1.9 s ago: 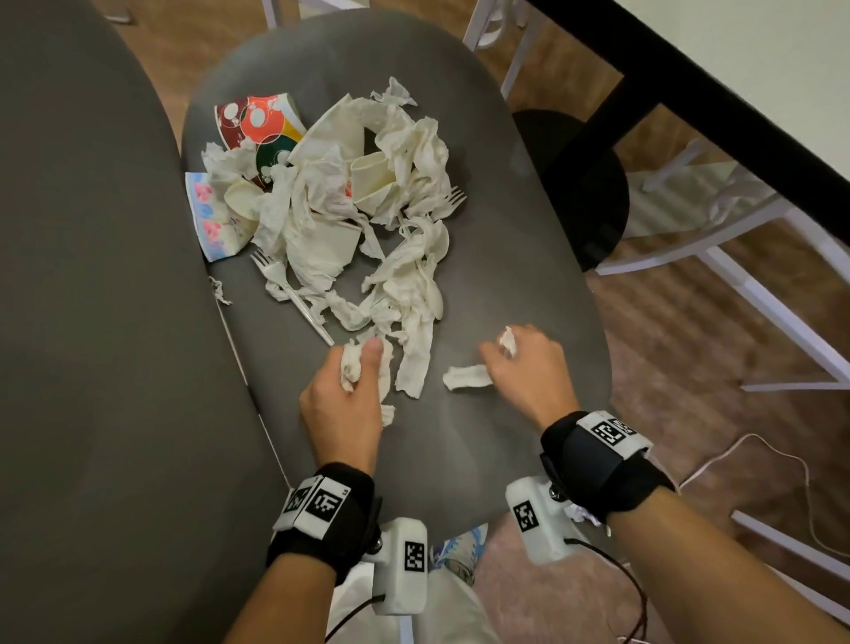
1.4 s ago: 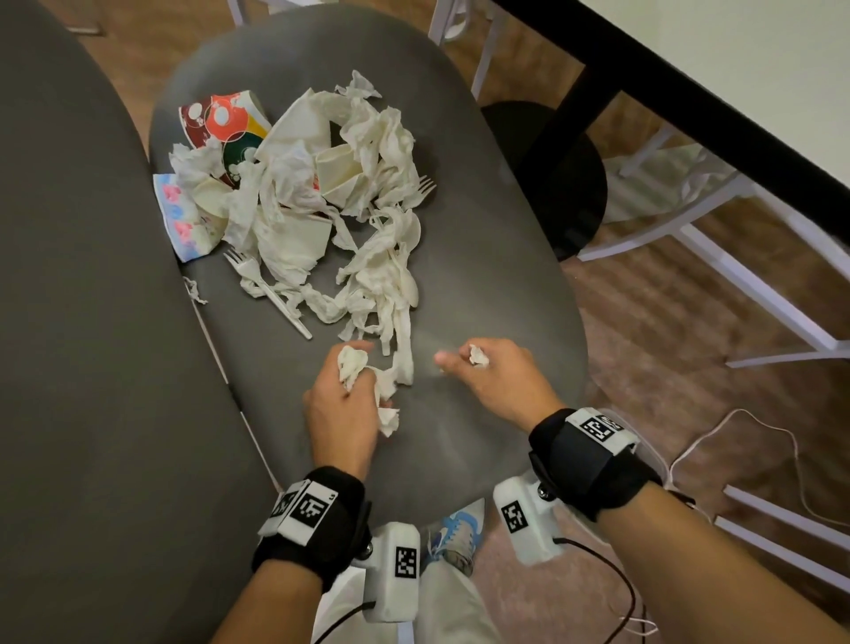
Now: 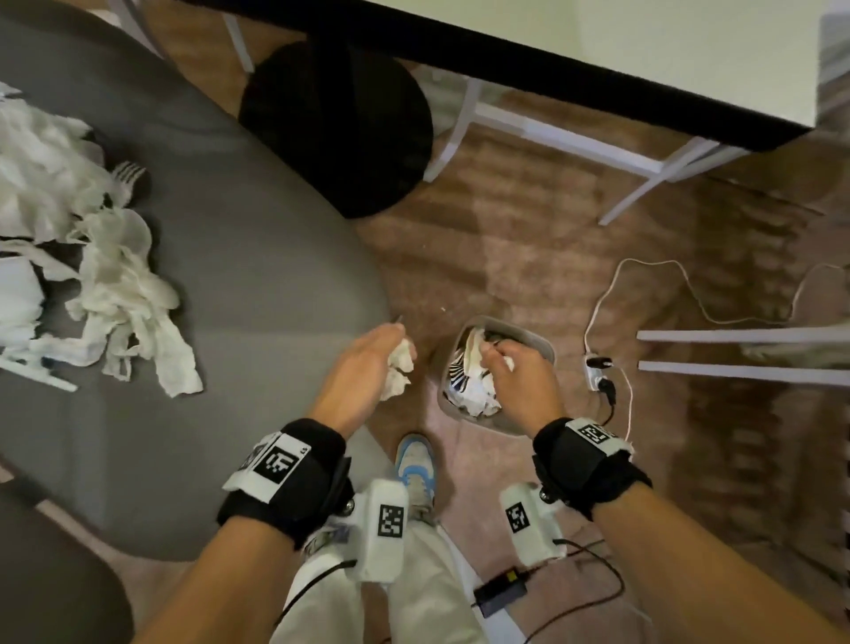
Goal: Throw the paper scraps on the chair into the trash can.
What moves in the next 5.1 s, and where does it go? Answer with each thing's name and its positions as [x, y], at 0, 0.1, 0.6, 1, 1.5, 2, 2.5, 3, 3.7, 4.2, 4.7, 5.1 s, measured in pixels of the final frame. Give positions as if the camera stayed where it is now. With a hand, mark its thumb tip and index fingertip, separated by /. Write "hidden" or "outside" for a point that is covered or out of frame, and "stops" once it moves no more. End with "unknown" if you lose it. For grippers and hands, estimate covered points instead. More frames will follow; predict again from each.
crumpled white paper scrap: [397, 368] [433, 367] [479, 372] hidden hidden hidden hidden hidden hidden hidden hidden hidden
small white paper scrap: [507, 363] [531, 374] [534, 397] hidden hidden hidden hidden hidden hidden hidden hidden hidden
white paper strip: [173, 359] [173, 359] [173, 359] [173, 359] [173, 359] [211, 369] [207, 341] [220, 384] [207, 343] [238, 331] [271, 371] [313, 358]
crumpled white napkin: outside outside outside outside outside outside outside outside outside outside [41, 367] [106, 417]
flattened white paper cup: [16, 299] [16, 299] [16, 299] [16, 299] [16, 299] [16, 299] [16, 299] [16, 299] outside [27, 298] [100, 326] [96, 330]
left hand: [403, 327]/[413, 361] [441, 349]/[454, 342] [484, 378]/[498, 379] [491, 413]/[497, 384] [199, 377]/[209, 367] [12, 352]/outside [7, 330]/outside outside outside outside [7, 371]/outside [76, 368]/[48, 401]
right hand: [483, 345]/[479, 368] [512, 359]/[506, 378] [538, 401]/[540, 395] [539, 416]/[539, 403] [321, 340]/[318, 320] [102, 349]/[92, 279] [170, 337]/[135, 328] [144, 380]/[156, 323] [181, 349]/[146, 357] [166, 336]/[222, 349] [227, 343]/[226, 350] [253, 354]/[311, 370]

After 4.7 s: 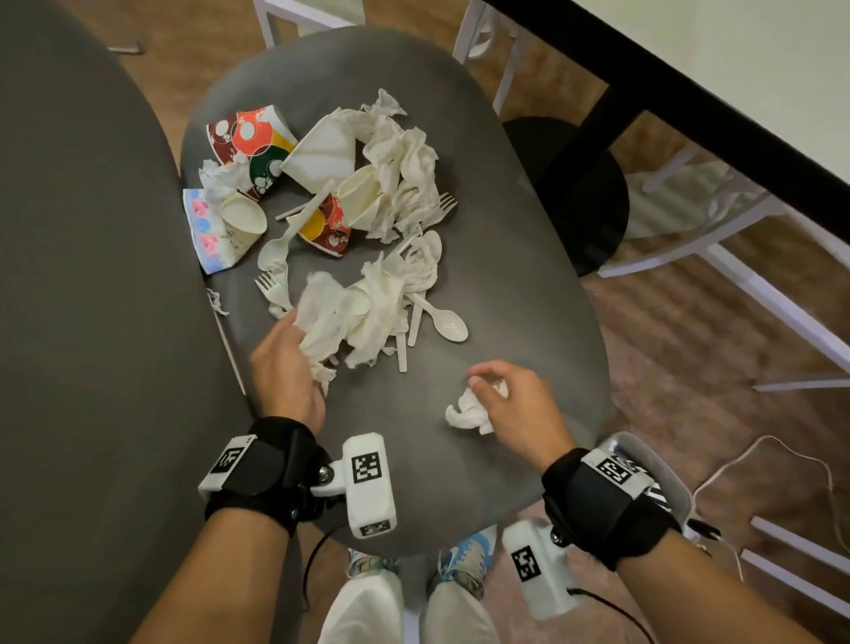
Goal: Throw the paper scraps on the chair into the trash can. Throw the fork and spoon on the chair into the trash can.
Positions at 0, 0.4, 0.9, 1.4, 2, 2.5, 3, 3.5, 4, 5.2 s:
white paper strip: [471, 409] [526, 420] [598, 486] [652, 535] hidden hidden hidden hidden hidden hidden
crumpled white napkin: [319, 325] [362, 395] [569, 475] [641, 517] hidden hidden hidden hidden hidden hidden
white plastic fork: [275, 292] [275, 292] [275, 292] [275, 292] [275, 292] [275, 292] [215, 244] [253, 186] [695, 347] hidden
white plastic spoon: [442, 320] [442, 320] [442, 320] [442, 320] [442, 320] [438, 300] [433, 279] [475, 297] [592, 345] hidden
left hand: [318, 325]/[314, 295] [381, 353]/[361, 373] [626, 421]/[635, 473] [682, 547]/[661, 511] [561, 411]/[568, 421] [319, 309]/[286, 307] [300, 314]/[292, 314] [318, 288]/[316, 268] [523, 380]/[538, 370] [650, 531]/[668, 523]
right hand: [474, 377]/[466, 382] [510, 404]/[552, 443] [683, 482]/[682, 531] [675, 563]/[676, 537] [658, 423]/[655, 402] [407, 314]/[438, 298] [440, 300]/[449, 304] [482, 323]/[488, 330] [590, 384]/[577, 397] [676, 523]/[685, 505]

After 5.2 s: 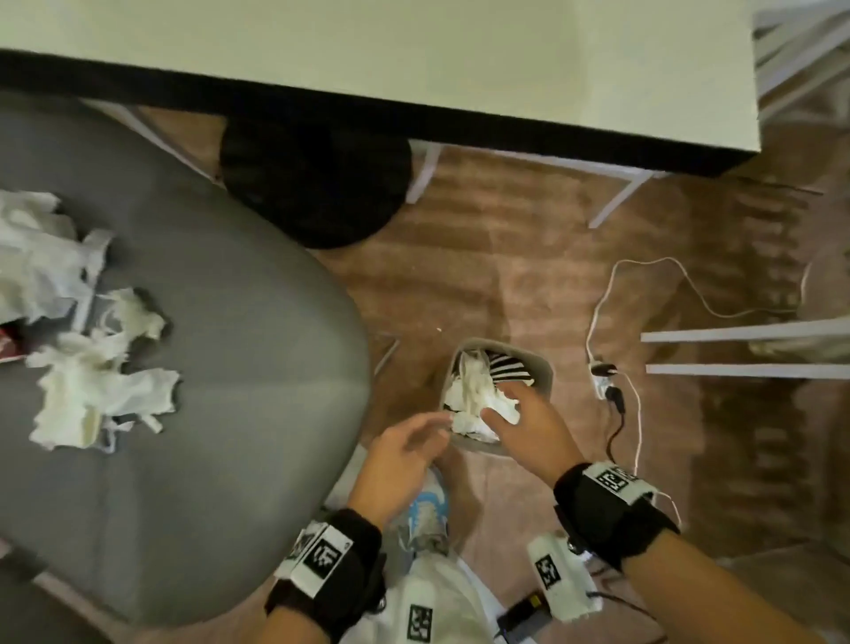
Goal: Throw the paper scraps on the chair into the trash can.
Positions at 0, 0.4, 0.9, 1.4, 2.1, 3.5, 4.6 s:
white plastic spoon: outside outside outside outside [102, 401] hidden hidden
flattened white paper cup: [73, 402] [73, 402] [73, 402] [73, 402] [126, 419] [475, 395] hidden
twisted white paper scrap: [143, 393] [143, 393] [143, 393] [144, 380] [244, 351] [516, 397] hidden
looped white paper scrap: [133, 316] [133, 316] [133, 316] [133, 316] [133, 316] [133, 316] [180, 367]
left hand: [446, 437]/[457, 419] [62, 400]/[72, 382] outside outside [102, 423]/[87, 419] [492, 411]/[463, 391] [111, 413]/[145, 369]
right hand: [482, 409]/[496, 384] [208, 381]/[217, 348] [84, 422]/[127, 365] [137, 401]/[141, 396] [248, 376]/[257, 393] [506, 413]/[526, 391] [194, 437]/[199, 438]

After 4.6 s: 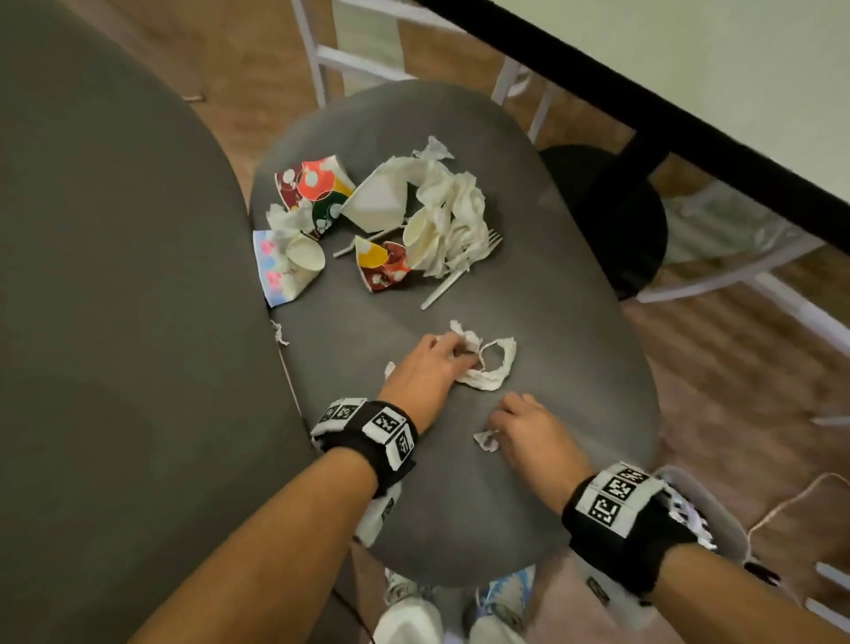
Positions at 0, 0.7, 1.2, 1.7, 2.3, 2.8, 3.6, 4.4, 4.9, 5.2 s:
looped white paper scrap: [486, 361] [451, 325] [427, 348] [425, 342] [436, 333] hidden hidden hidden hidden hidden
crumpled white paper wad: [454, 222] [455, 229] [492, 269] [543, 321] [518, 328] [554, 363] [543, 416] [697, 484] [765, 575] [728, 577]
twisted white paper strip: hidden hidden [464, 259] [464, 259] [464, 259] [456, 260] [478, 358] [579, 411] [676, 520] [663, 524]
left hand: [446, 374]/[478, 353] [415, 378]/[443, 320] [407, 345]/[412, 338] [437, 338]/[426, 342] [448, 335]/[431, 334] [470, 291]/[456, 269] [493, 378]/[480, 391] [656, 417]/[620, 460] [716, 552]/[705, 526] [711, 564]/[689, 534]
right hand: [495, 430]/[490, 431] [456, 248]/[472, 236] [509, 277]/[513, 274] [532, 309]/[538, 315] [517, 328]/[529, 331] [550, 360]/[565, 362] [554, 425]/[550, 401] [676, 476]/[690, 487] [791, 563]/[748, 548] [720, 586]/[731, 570]

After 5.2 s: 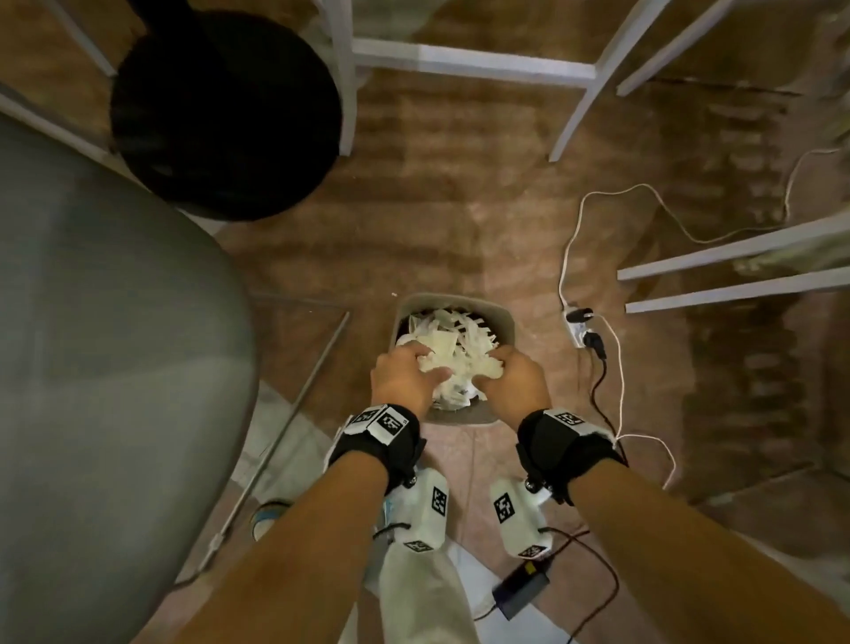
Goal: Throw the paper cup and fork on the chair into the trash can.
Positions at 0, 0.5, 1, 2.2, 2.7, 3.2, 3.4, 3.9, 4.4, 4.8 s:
white plastic fork: outside outside outside [179, 279] [480, 326] hidden hidden hidden hidden hidden
crushed cream paper cup: outside outside outside [31, 345] [407, 350] hidden hidden hidden hidden hidden
crushed red and yellow paper cup: outside outside outside outside outside outside outside outside outside [56, 312]
left hand: [452, 369]/[433, 354] [213, 364]/[227, 364] outside outside [396, 374]/[394, 393] [305, 424]/[317, 424] [7, 365]/[25, 374] outside outside outside
right hand: [479, 378]/[490, 354] [368, 363]/[371, 325] outside [171, 300]/[178, 302] [470, 345]/[475, 349] [399, 340]/[396, 321] [178, 306]/[174, 282] outside outside [53, 342]/[43, 282]

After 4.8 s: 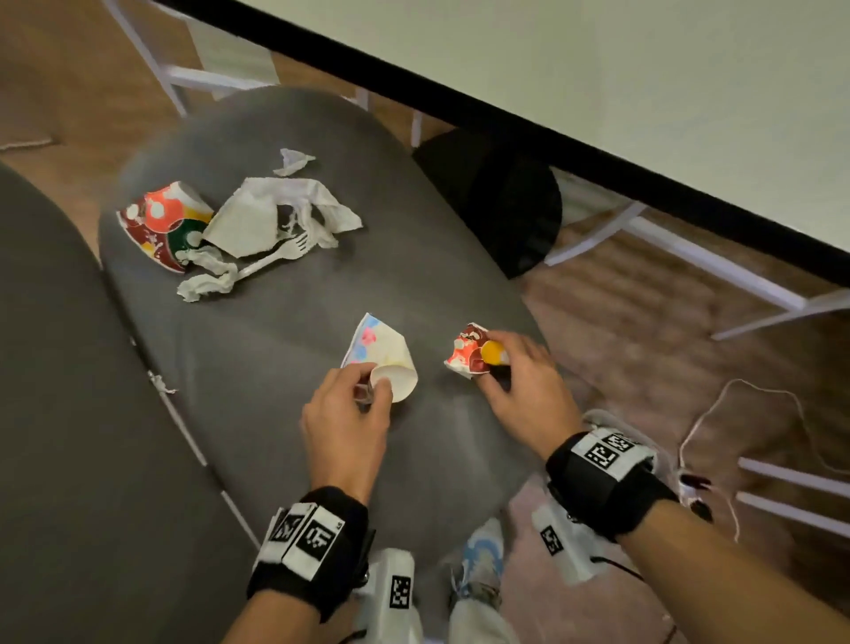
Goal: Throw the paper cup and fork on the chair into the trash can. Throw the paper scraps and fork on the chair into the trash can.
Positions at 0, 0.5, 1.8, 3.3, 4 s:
crushed red and yellow paper cup: [474, 352] [649, 467] hidden hidden hidden
blue and pink paper cup: [380, 357] [631, 458] hidden hidden hidden
small crumpled white tissue: [206, 274] [206, 274] [206, 274] [202, 356] [223, 395]
long white tissue: [319, 208] [319, 208] [319, 208] [329, 207] [373, 279]
tiny white paper scrap: [294, 161] [294, 161] [294, 161] [294, 161] [351, 273]
left hand: [382, 380]/[380, 370] [649, 480]/[639, 471] [297, 276]/[288, 255] [207, 369]/[178, 344] [230, 395]/[198, 376]
right hand: [480, 374]/[485, 336] [656, 479]/[666, 459] [448, 292]/[447, 265] [307, 203]/[289, 177] [342, 283]/[343, 260]

